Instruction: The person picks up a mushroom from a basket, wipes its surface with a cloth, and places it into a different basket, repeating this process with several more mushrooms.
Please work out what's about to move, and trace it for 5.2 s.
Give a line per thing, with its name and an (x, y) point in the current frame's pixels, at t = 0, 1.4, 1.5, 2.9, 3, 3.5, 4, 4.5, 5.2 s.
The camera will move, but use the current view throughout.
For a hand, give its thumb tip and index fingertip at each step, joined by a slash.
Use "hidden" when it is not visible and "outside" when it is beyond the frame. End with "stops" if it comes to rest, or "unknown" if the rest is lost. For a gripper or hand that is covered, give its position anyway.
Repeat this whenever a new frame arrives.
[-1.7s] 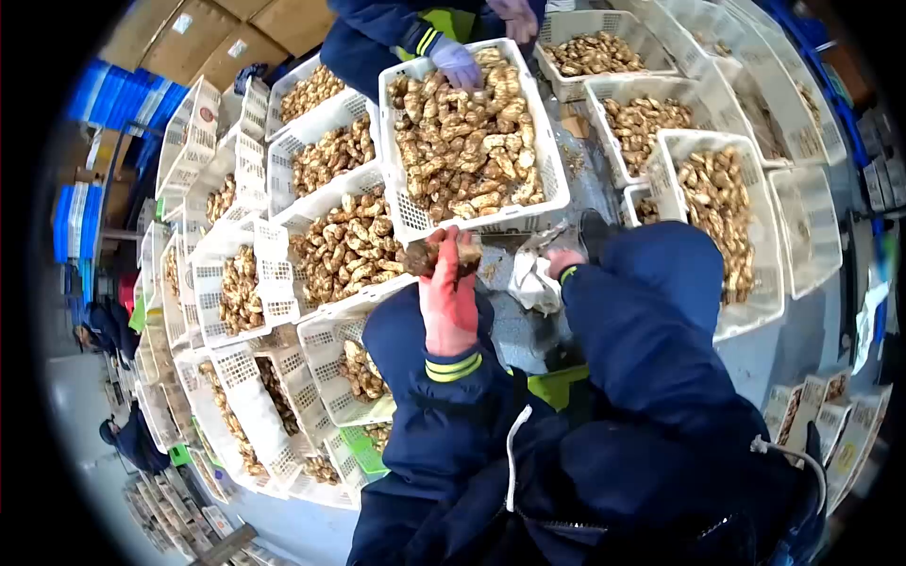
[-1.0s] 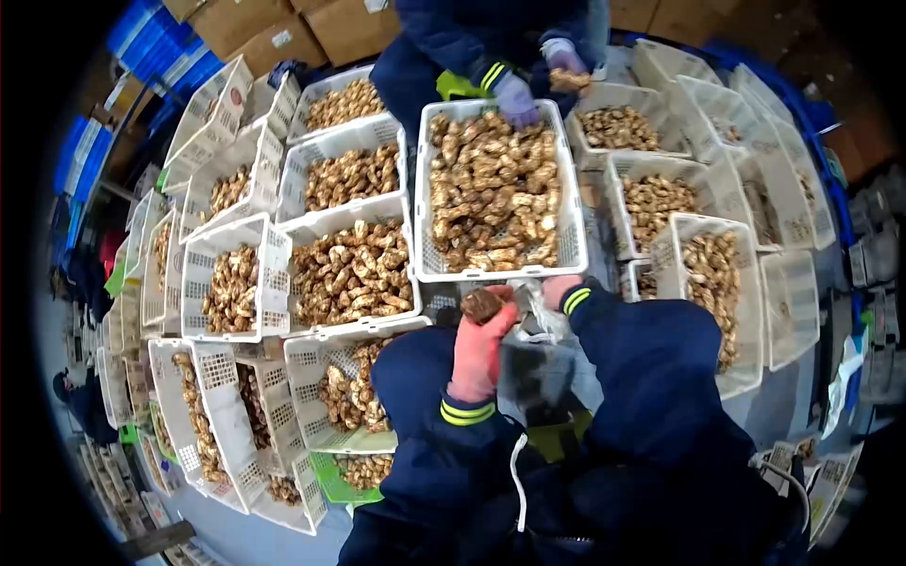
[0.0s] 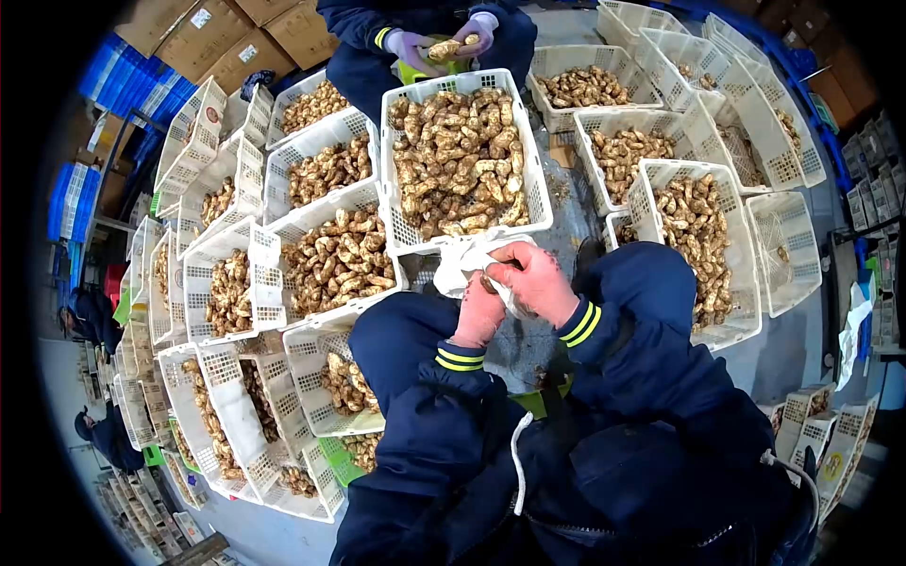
white wiping cloth: (471, 265) (440, 270) (456, 271) (505, 246) (505, 245) (498, 236) (510, 280) (508, 304) (516, 309)
right hand: (494, 265)/(495, 256) (492, 268)/(488, 256) (498, 259)/(493, 249) (492, 269)/(482, 261) (496, 265)/(486, 258) (494, 264)/(477, 254) (505, 261)/(495, 257) (496, 273)/(491, 255) (496, 273)/(490, 263)

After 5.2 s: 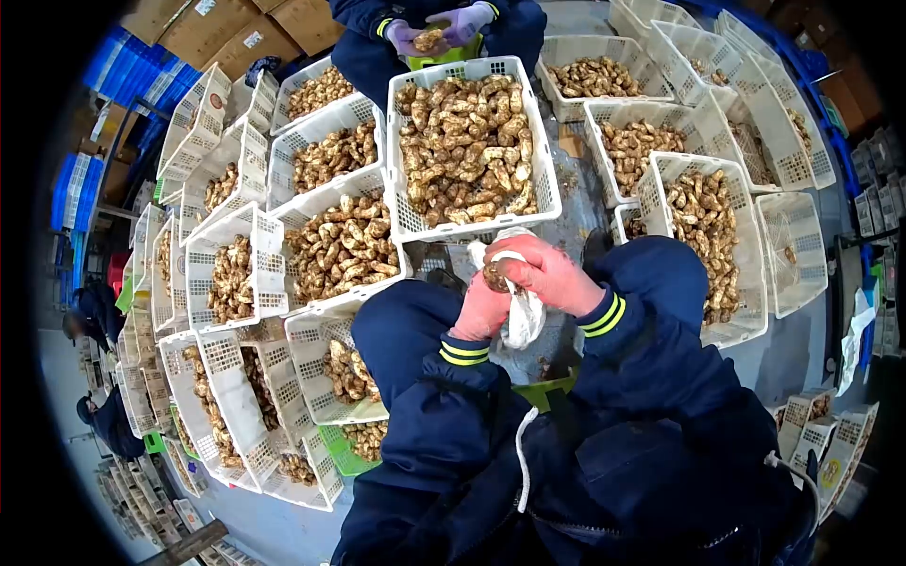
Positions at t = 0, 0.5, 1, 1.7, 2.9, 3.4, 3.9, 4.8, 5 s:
brown-capped mushroom: (497, 275) (504, 284) (500, 255) (497, 258) (487, 263) (492, 263) (490, 261) (505, 270) (492, 269)
white wiping cloth: (522, 300) (524, 286) (529, 261) (530, 260) (509, 288) (521, 277) (525, 293) (528, 261) (530, 231)
left hand: (529, 281)/(525, 259) (537, 296)/(532, 268) (529, 262)/(521, 245) (526, 261)/(519, 245) (517, 269)/(516, 252) (520, 260)/(509, 247) (517, 259)/(511, 249) (532, 271)/(522, 251) (525, 263)/(517, 242)
right hand: (504, 262)/(497, 252) (512, 268)/(495, 256) (544, 207)/(528, 207) (537, 211)/(525, 200) (496, 257)/(489, 220) (515, 238)/(499, 217) (509, 252)/(491, 232) (531, 221)/(518, 204) (552, 205)/(544, 182)

